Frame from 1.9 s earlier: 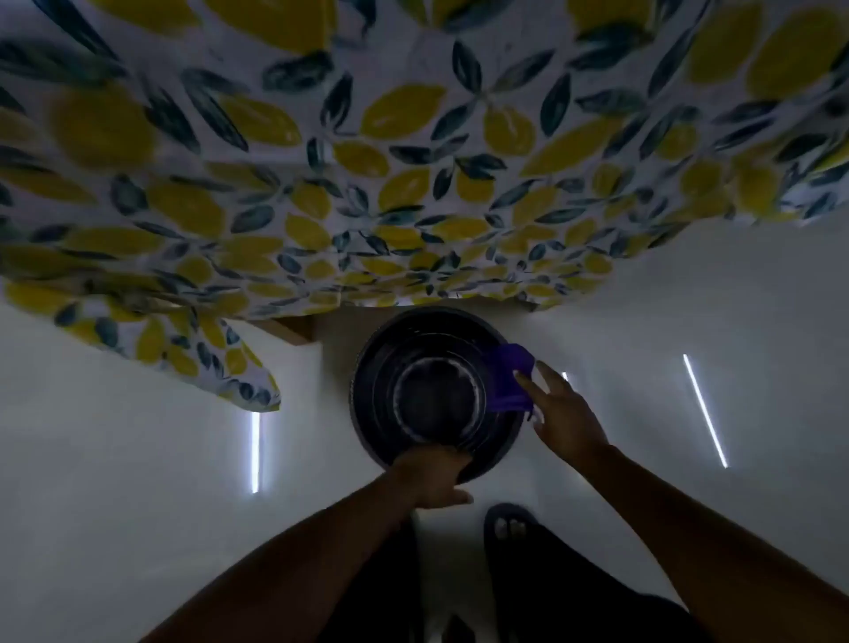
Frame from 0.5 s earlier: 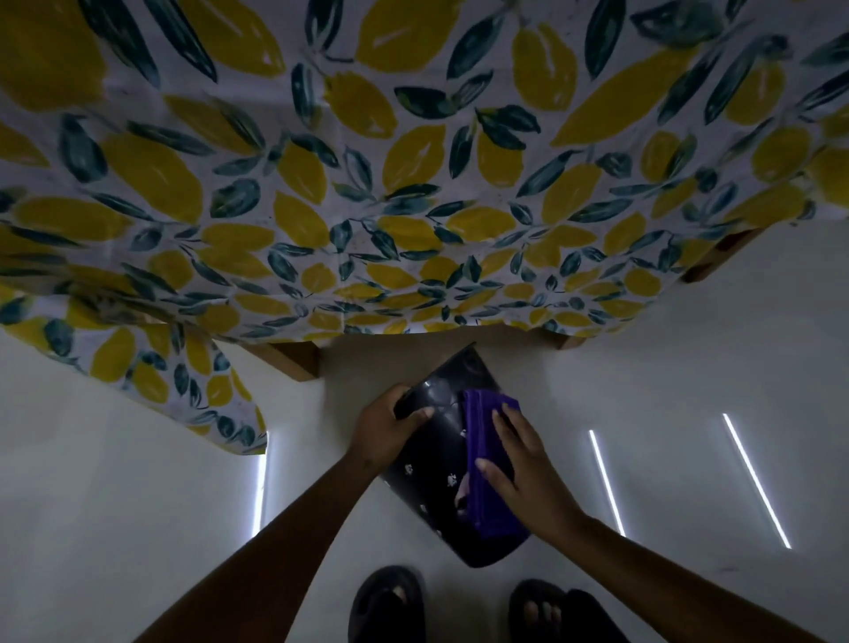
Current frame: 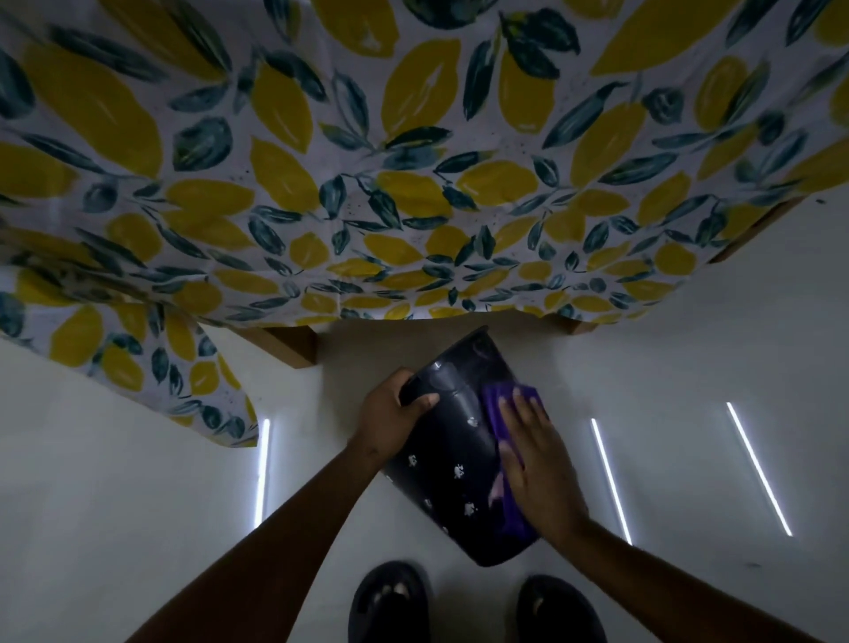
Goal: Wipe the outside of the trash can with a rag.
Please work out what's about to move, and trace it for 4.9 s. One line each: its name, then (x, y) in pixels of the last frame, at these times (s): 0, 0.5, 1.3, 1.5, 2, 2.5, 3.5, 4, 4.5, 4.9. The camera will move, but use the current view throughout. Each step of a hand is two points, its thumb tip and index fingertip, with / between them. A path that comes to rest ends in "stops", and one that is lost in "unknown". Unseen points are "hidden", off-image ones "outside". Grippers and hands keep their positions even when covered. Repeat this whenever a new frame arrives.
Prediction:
black plastic trash can: (467, 448) (469, 445) (472, 447) (476, 442) (483, 431) (489, 431) (488, 432) (487, 433) (491, 424) (495, 423)
purple rag: (513, 455) (509, 472) (507, 447) (505, 465) (512, 486) (499, 451) (509, 429) (511, 435) (535, 444) (530, 457)
left hand: (435, 393)/(425, 386) (430, 395)/(425, 387) (439, 389)/(433, 377) (442, 384)/(438, 363) (443, 370)/(441, 346) (454, 363)/(451, 342) (447, 358)/(440, 377) (444, 358)/(439, 367) (440, 377)/(438, 374) (443, 365)/(444, 366)
right hand: (503, 441)/(505, 398) (486, 488)/(473, 438) (498, 433)/(499, 390) (479, 480)/(459, 432) (495, 535)/(452, 488) (484, 484)/(455, 434) (497, 410)/(490, 373) (502, 420)/(494, 382) (526, 428)/(520, 389) (503, 484)/(487, 423)

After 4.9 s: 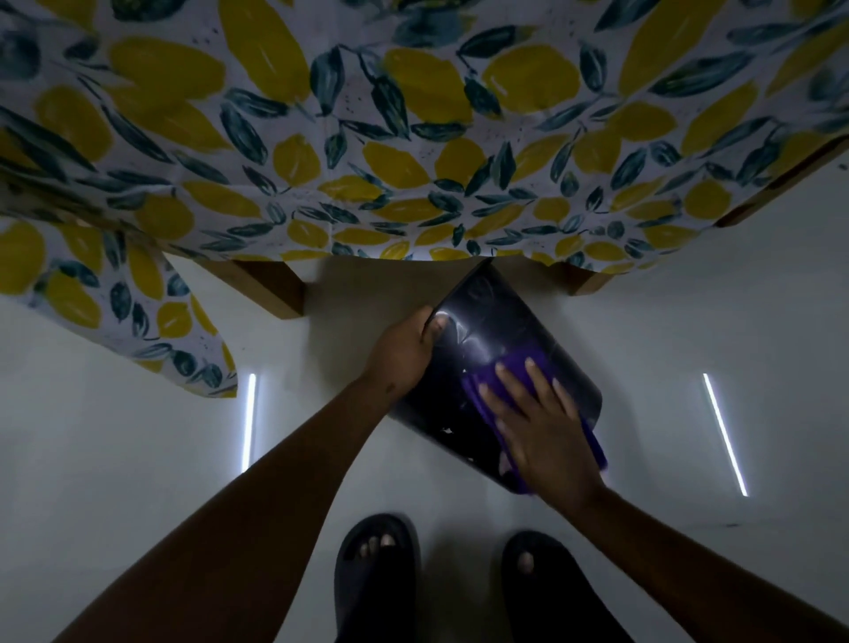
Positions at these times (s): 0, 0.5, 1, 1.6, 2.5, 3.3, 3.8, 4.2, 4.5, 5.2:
black plastic trash can: (494, 379) (495, 372) (500, 367) (486, 392) (489, 379) (488, 380) (489, 383) (475, 394) stops
purple rag: (528, 415) (518, 417) (507, 407) (501, 405) (509, 405) (520, 373) (522, 379) (513, 384) (507, 401) (518, 411)
left hand: (442, 316)/(442, 318) (439, 314)/(436, 317) (456, 301)/(451, 314) (454, 299)/(444, 318) (440, 317)/(437, 321) (441, 316)/(439, 324) (440, 318)/(434, 332) (440, 309)/(433, 321) (445, 304)/(437, 309) (437, 309)/(430, 325)
right hand: (497, 441)/(486, 379) (486, 443)/(468, 387) (481, 444)/(449, 391) (479, 407)/(464, 365) (483, 407)/(474, 362) (519, 329)/(524, 303) (524, 333)/(527, 309) (510, 334)/(514, 314) (474, 394)/(465, 351) (513, 383)/(514, 348)

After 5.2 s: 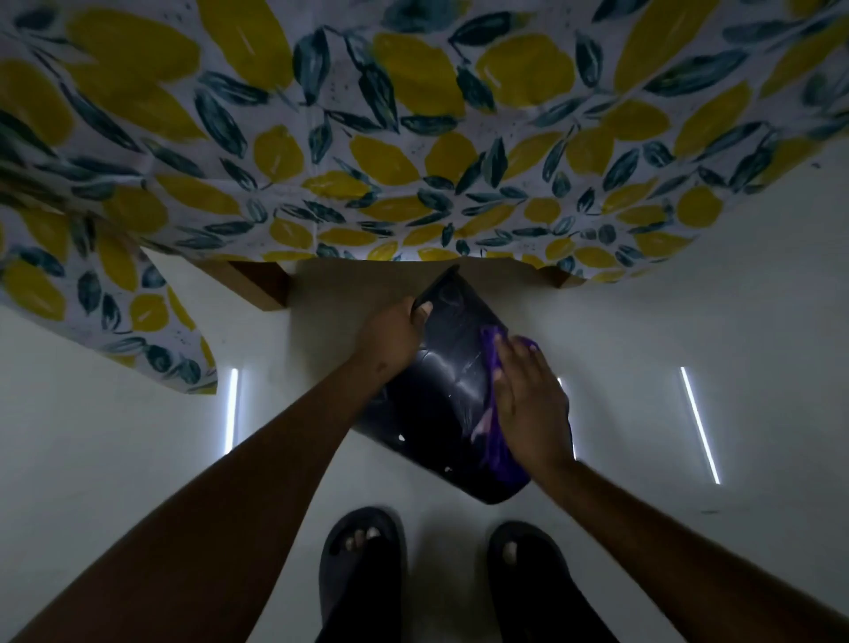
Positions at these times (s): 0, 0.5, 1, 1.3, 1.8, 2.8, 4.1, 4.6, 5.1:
black plastic trash can: (462, 388) (462, 386) (461, 386) (458, 383) (457, 385) (458, 384) (451, 395) (443, 396) (440, 396)
purple rag: (507, 403) (500, 386) (504, 391) (485, 368) (486, 374) (495, 372) (490, 415) (474, 415) (463, 408)
left hand: (426, 301)/(418, 317) (419, 324)/(410, 329) (422, 313)/(416, 315) (419, 316)/(413, 313) (422, 314)/(415, 312) (427, 307)/(416, 306) (442, 298)/(432, 312) (419, 307)/(418, 303) (417, 306)/(418, 303)
right hand: (502, 375)/(502, 340) (490, 352)/(493, 318) (489, 365)/(490, 328) (476, 322)/(476, 295) (478, 325)/(481, 298) (487, 324)/(491, 298) (456, 410)/(450, 365) (436, 409)/(424, 370) (429, 407)/(410, 370)

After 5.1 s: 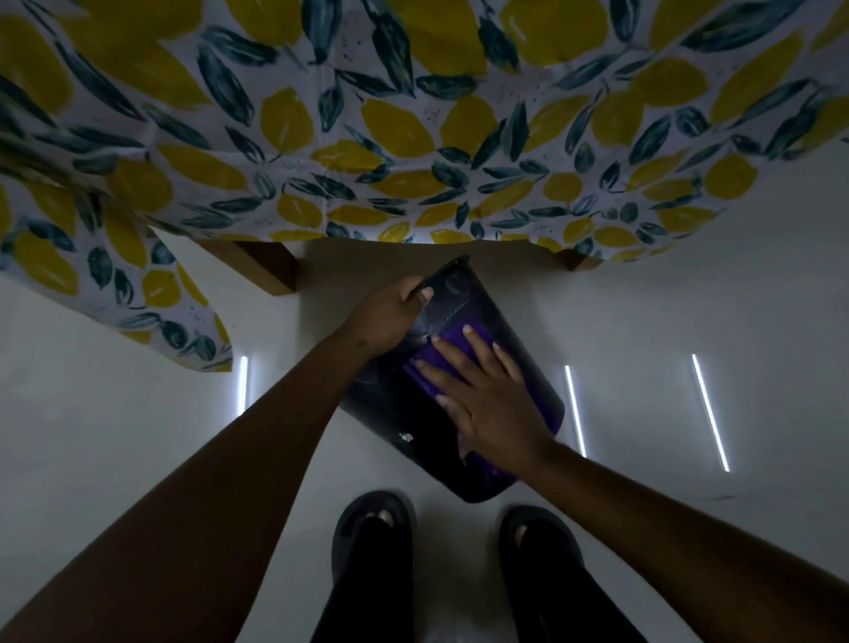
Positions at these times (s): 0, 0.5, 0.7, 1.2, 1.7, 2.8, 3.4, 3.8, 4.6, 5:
black plastic trash can: (454, 382) (466, 367) (464, 369) (471, 363) (473, 361) (474, 354) (473, 358) (466, 361) (467, 360) (472, 356)
purple rag: (478, 394) (509, 415) (487, 383) (502, 380) (506, 367) (504, 382) (510, 383) (518, 391) (493, 370) (519, 398)
left hand: (430, 289)/(431, 286) (426, 297)/(423, 293) (427, 294)/(421, 298) (429, 291)/(426, 301) (430, 288)/(427, 298) (441, 279)/(433, 284) (446, 271)/(430, 270) (426, 296)/(415, 295) (436, 290)/(426, 292) (447, 280)/(435, 280)
right hand: (442, 392)/(423, 355) (474, 448)/(448, 407) (450, 382)/(430, 344) (472, 368)/(462, 327) (475, 348)/(468, 308) (466, 397)/(441, 361) (480, 404)/(453, 361) (487, 406)/(467, 364) (455, 381)/(432, 343) (493, 448)/(465, 381)

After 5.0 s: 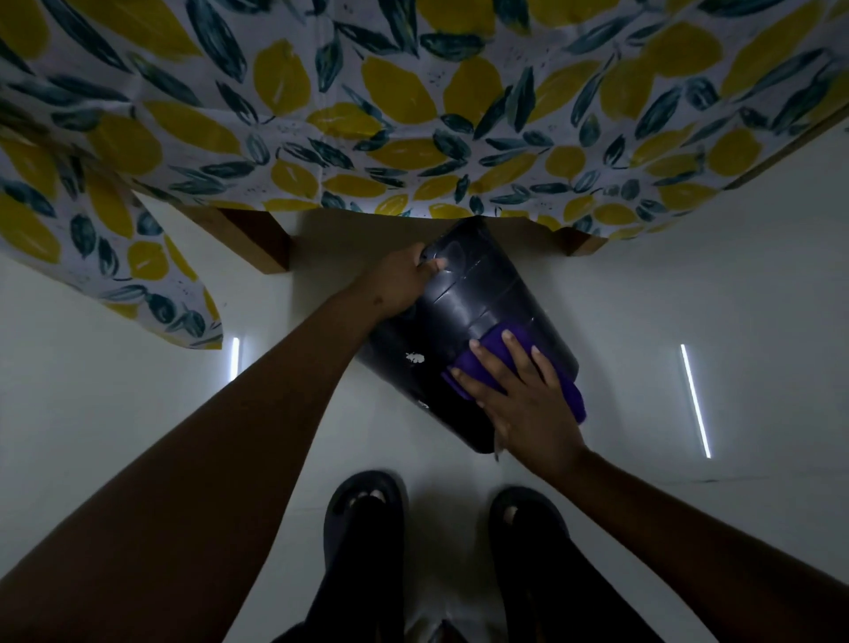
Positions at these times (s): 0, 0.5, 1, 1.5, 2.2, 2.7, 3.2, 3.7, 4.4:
black plastic trash can: (468, 335) (468, 359) (474, 353) (479, 353) (479, 354) (492, 344) (490, 346) (492, 340) (481, 344)
purple rag: (513, 378) (522, 372) (503, 369) (509, 368) (516, 368) (522, 338) (517, 340) (540, 347) (521, 368)
left hand: (445, 258)/(433, 258) (448, 286)/(438, 293) (461, 261)/(453, 272) (464, 259)/(455, 262) (456, 275)/(445, 283) (453, 268)/(446, 271) (451, 271)/(443, 281) (466, 254)/(454, 259) (456, 259)/(444, 276)
right hand: (487, 428)/(460, 360) (490, 381)/(471, 340) (466, 383)/(444, 342) (471, 388)/(448, 345) (477, 382)/(455, 339) (487, 322)/(477, 281) (480, 324)/(470, 285) (509, 331)/(498, 289) (485, 399)/(459, 351)

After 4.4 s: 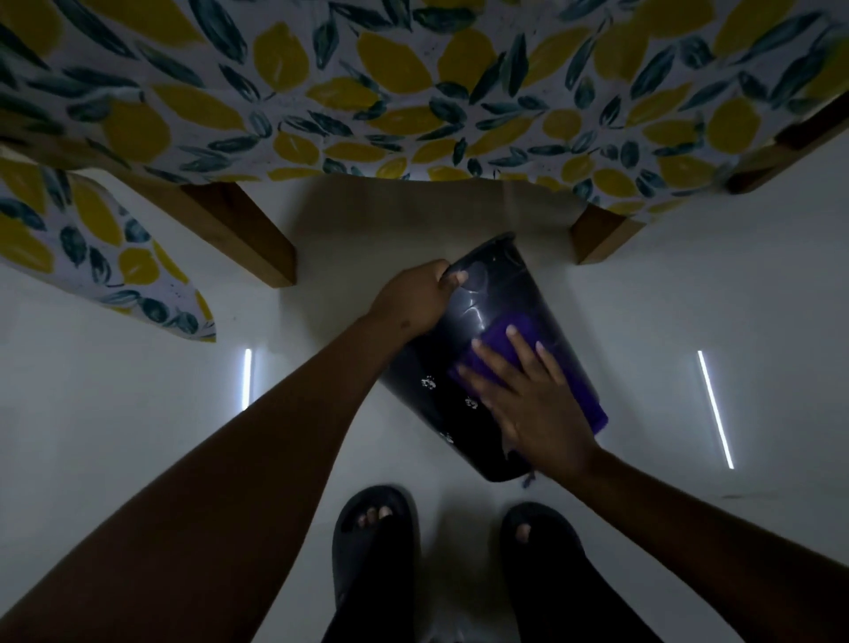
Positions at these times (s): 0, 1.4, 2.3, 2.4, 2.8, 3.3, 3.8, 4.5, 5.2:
purple rag: (528, 379) (510, 358) (525, 373) (521, 372) (528, 356) (522, 366) (507, 383) (515, 377) (526, 339)
left hand: (460, 269)/(448, 286) (450, 264)/(441, 284) (454, 283)/(455, 292) (441, 291)/(440, 302) (474, 264)/(463, 271) (463, 268)/(452, 272) (467, 265)/(457, 268) (449, 282)/(444, 285) (452, 279)/(451, 285)
right hand: (492, 411)/(464, 363) (466, 357)/(445, 320) (487, 360)/(476, 323) (480, 369)/(465, 331) (489, 337)/(480, 300) (476, 375)/(454, 334) (469, 408)/(438, 376) (473, 409)/(442, 385) (510, 279)/(509, 252)

